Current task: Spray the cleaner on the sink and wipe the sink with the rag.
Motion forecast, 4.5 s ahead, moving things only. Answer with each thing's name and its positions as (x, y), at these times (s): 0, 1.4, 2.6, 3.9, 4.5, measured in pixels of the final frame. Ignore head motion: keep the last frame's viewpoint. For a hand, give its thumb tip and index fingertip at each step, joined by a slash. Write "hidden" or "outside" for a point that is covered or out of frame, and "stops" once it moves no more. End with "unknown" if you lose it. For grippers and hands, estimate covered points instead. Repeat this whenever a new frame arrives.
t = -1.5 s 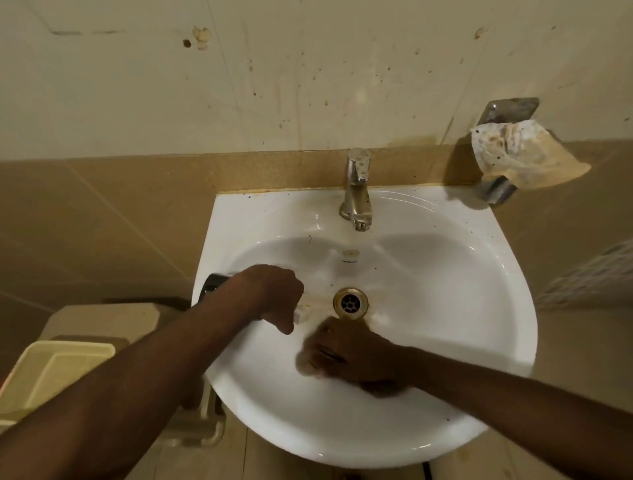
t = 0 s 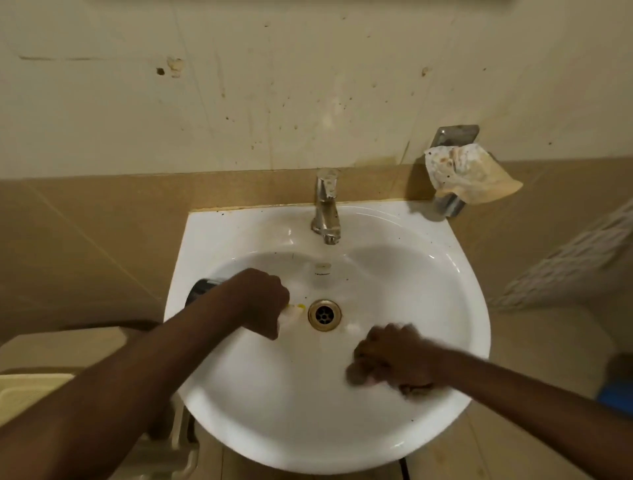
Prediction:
black spray bottle: (213, 293) (233, 330) (288, 340) (264, 340) (280, 362)
brown rag: (386, 371) (283, 259) (371, 240) (331, 263) (357, 354)
left hand: (286, 318)/(275, 307) (243, 272)/(241, 291) (323, 301)/(309, 297) (276, 293)/(271, 299) (304, 318)/(297, 318)
right hand: (367, 381)/(356, 358) (245, 281)/(241, 275) (358, 223)/(357, 213) (318, 285)/(306, 286) (317, 333)/(311, 322)

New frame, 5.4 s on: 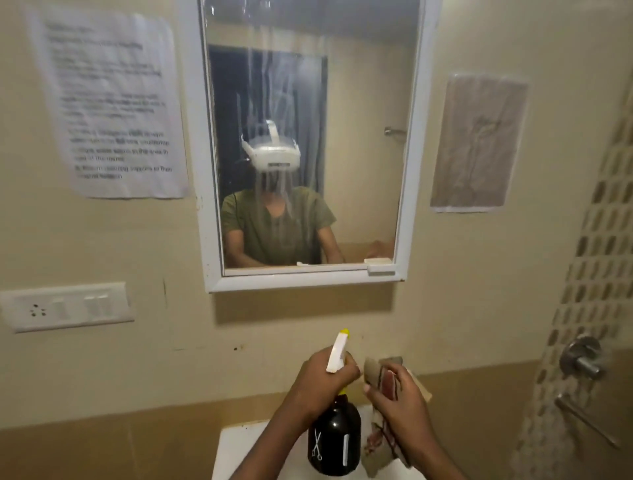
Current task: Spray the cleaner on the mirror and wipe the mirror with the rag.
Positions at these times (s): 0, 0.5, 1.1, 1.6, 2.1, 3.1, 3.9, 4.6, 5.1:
black spray bottle: (335, 418) (393, 373) (428, 350) (461, 235) (450, 125) (442, 89) (436, 89) (419, 143) (413, 170)
brown rag: (384, 411) (434, 361) (471, 337) (521, 178) (513, 40) (474, 1) outside (453, 20) (450, 64)
left hand: (358, 370)/(353, 376) (420, 327)/(415, 329) (454, 298)/(448, 300) (504, 169)/(491, 184) (497, 54)/(474, 74) (472, 31)/(465, 42) (462, 30)/(455, 43) (460, 85)/(440, 99) (451, 117)/(432, 126)
right hand: (362, 393)/(372, 370) (422, 367)/(440, 313) (444, 334)/(474, 296) (505, 176)/(528, 133) (497, 61)/outside (468, 15)/outside outside (443, 19)/outside (436, 55)/(429, 20)

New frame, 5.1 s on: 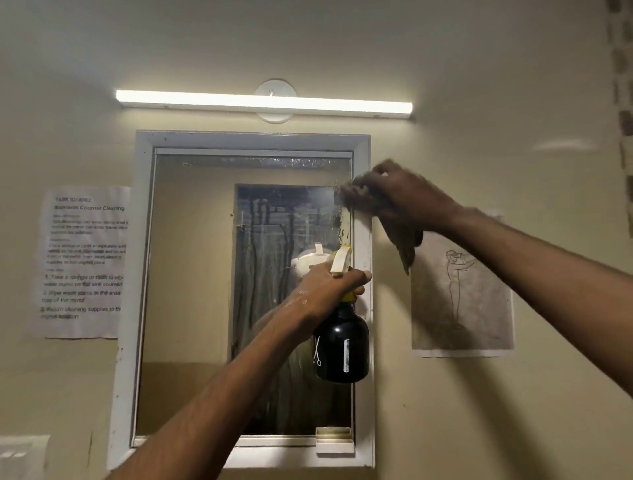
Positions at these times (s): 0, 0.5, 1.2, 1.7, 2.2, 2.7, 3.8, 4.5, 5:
black spray bottle: (341, 329) (348, 369) (344, 414) (342, 460) outside outside outside outside outside
brown rag: (386, 213) (385, 224) (389, 324) (393, 354) (389, 351) (385, 414) (347, 473) (264, 466) (244, 467)
left hand: (372, 273)/(366, 277) (382, 308)/(375, 316) (374, 348)/(369, 357) (375, 393)/(368, 403) (376, 445)/(370, 449) outside outside outside outside
right hand: (369, 206)/(357, 179) (370, 217)/(361, 189) (376, 314)/(360, 291) (378, 347)/(361, 322) (376, 343)/(364, 315) (381, 407)/(362, 382) (366, 473)/(345, 468) (277, 467)/(262, 456) (250, 471)/(243, 459)

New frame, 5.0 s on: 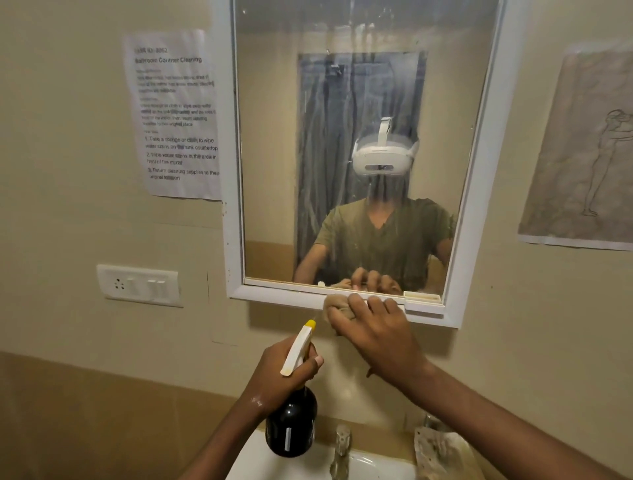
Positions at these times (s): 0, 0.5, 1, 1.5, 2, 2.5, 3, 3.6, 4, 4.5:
black spray bottle: (292, 406) (271, 401) (257, 404) (216, 405) (210, 391) (172, 380) (176, 340) (139, 287) (135, 285) (154, 253)
brown rag: (339, 310) (313, 303) (351, 310) (289, 303) (308, 304) (218, 298) (249, 300) (224, 219) (225, 257) (221, 285)
left hand: (321, 358)/(314, 364) (296, 351)/(293, 356) (286, 354)/(284, 357) (239, 350)/(238, 361) (233, 340)/(235, 339) (198, 328)/(199, 337) (209, 296)/(212, 300) (163, 233)/(178, 247) (166, 231)/(177, 246) (184, 193)/(189, 214)
right hand: (346, 313)/(338, 304) (317, 303)/(312, 297) (366, 319)/(349, 300) (290, 305)/(287, 293) (321, 309)/(306, 294) (223, 293)/(223, 294) (255, 308)/(244, 294) (221, 193)/(222, 179) (212, 233)/(209, 217) (208, 264)/(208, 243)

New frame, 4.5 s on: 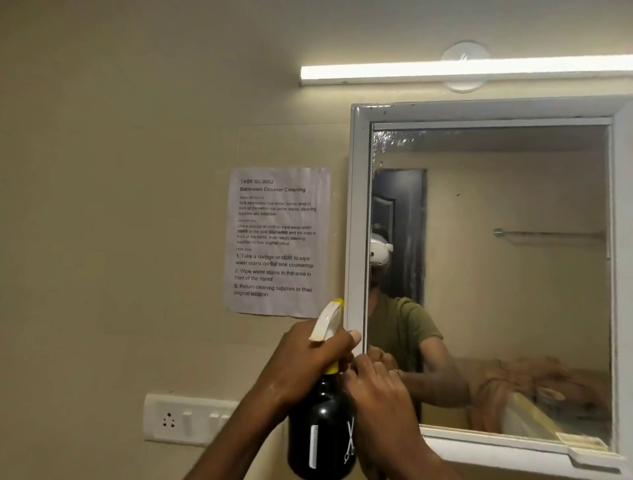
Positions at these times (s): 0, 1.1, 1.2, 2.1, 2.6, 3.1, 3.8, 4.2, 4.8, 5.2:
black spray bottle: (322, 408) (329, 281) (331, 282) (322, 247) (322, 224) (322, 208) (353, 192) (371, 182) (435, 185) (452, 175)
brown rag: (358, 435) (361, 297) (365, 297) (369, 270) (369, 241) (369, 198) (425, 132) (462, 132) (549, 131) (480, 133)
left hand: (358, 334)/(350, 353) (371, 216)/(361, 236) (367, 219)/(361, 238) (358, 180)/(350, 195) (360, 159)/(353, 173) (355, 137)/(348, 155) (384, 131)/(376, 144) (408, 120)/(394, 138) (481, 123)/(462, 140) (498, 117)/(488, 133)
right hand: (332, 404)/(334, 377) (342, 312)/(340, 260) (344, 312)/(345, 257) (348, 232)/(337, 206) (343, 202)/(341, 180) (352, 175)/(354, 137) (408, 114)/(416, 84) (442, 111)/(458, 76) (534, 108)/(562, 72) (460, 111)/(472, 81)

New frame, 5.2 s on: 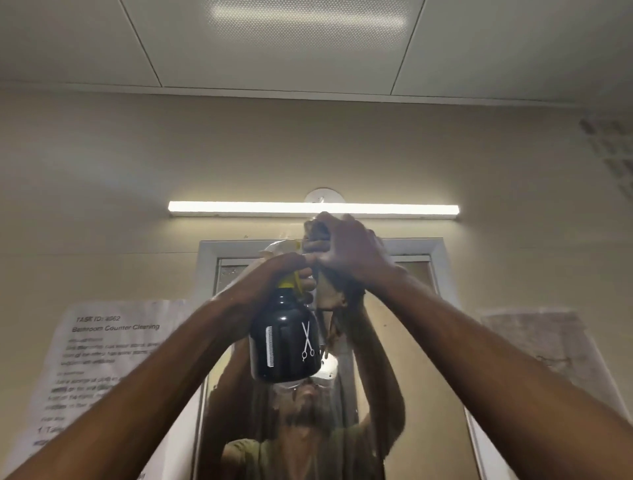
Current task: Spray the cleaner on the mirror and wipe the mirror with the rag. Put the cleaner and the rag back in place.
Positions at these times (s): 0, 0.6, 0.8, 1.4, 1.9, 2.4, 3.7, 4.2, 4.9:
black spray bottle: (285, 321) (371, 312) (400, 322) (422, 349) (440, 446) outside hidden hidden hidden
brown rag: (327, 269) (426, 269) (443, 270) (482, 298) outside outside hidden hidden hidden
left hand: (316, 264)/(319, 275) (400, 256)/(392, 263) (437, 268)/(426, 273) (461, 289)/(451, 295) (482, 371)/(463, 369) outside unknown
right hand: (305, 250)/(313, 224) (405, 252)/(412, 221) (421, 250)/(428, 227) (450, 276)/(441, 242) (500, 465)/(475, 420) outside unknown

